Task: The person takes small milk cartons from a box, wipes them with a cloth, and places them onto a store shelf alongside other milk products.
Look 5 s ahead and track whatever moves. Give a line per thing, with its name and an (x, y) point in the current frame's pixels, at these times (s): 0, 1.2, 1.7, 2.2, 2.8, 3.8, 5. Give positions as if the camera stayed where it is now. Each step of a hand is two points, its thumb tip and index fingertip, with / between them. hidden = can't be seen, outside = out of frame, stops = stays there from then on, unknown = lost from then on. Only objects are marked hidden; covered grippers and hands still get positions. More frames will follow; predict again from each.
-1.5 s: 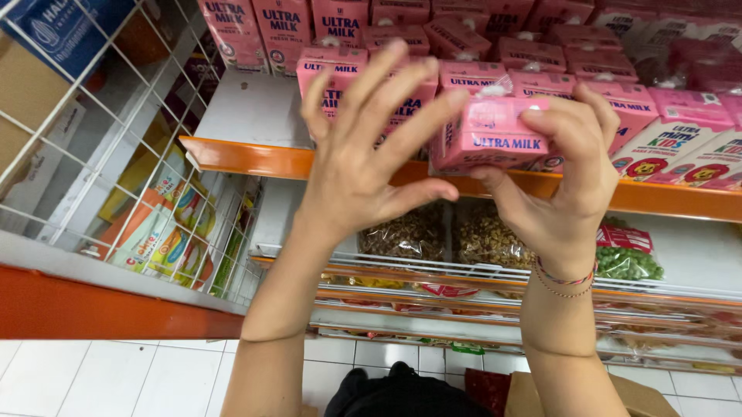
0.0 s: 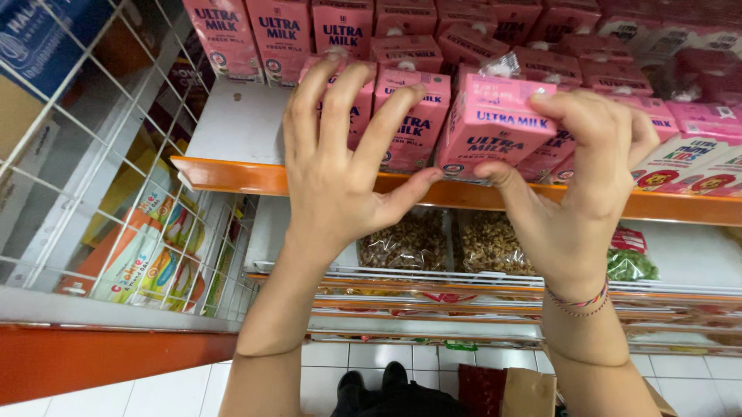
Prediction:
pink Ultra Milk carton: (496, 127) (493, 125) (477, 131) (479, 134) (472, 138) stops
pink Ultra Milk carton: (337, 107) (332, 105) (334, 108) (352, 116) (322, 114) stops
pink Ultra Milk carton: hidden hidden hidden hidden (588, 410) (588, 410) outside
left hand: (433, 168)/(407, 95) (460, 155)/(492, 113) (350, 140)/(301, 88) (329, 136)/(303, 88) (460, 199)/(467, 188) outside outside
right hand: (474, 163)/(541, 113) (494, 168)/(529, 110) (476, 166)/(505, 114) (480, 171)/(506, 122) (498, 204)/(545, 178) outside outside

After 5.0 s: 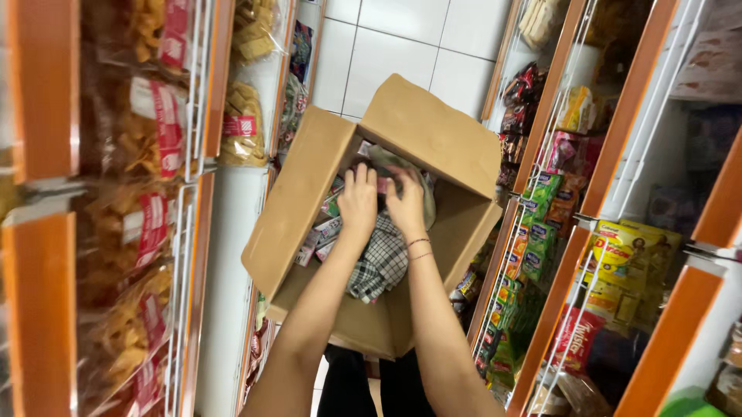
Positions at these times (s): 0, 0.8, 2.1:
pink Ultra Milk carton: (381, 185) (276, 369) hidden
left hand: (372, 185)/(369, 175) outside/(191, 404) unknown
right hand: (389, 182)/(390, 169) outside/(275, 351) unknown

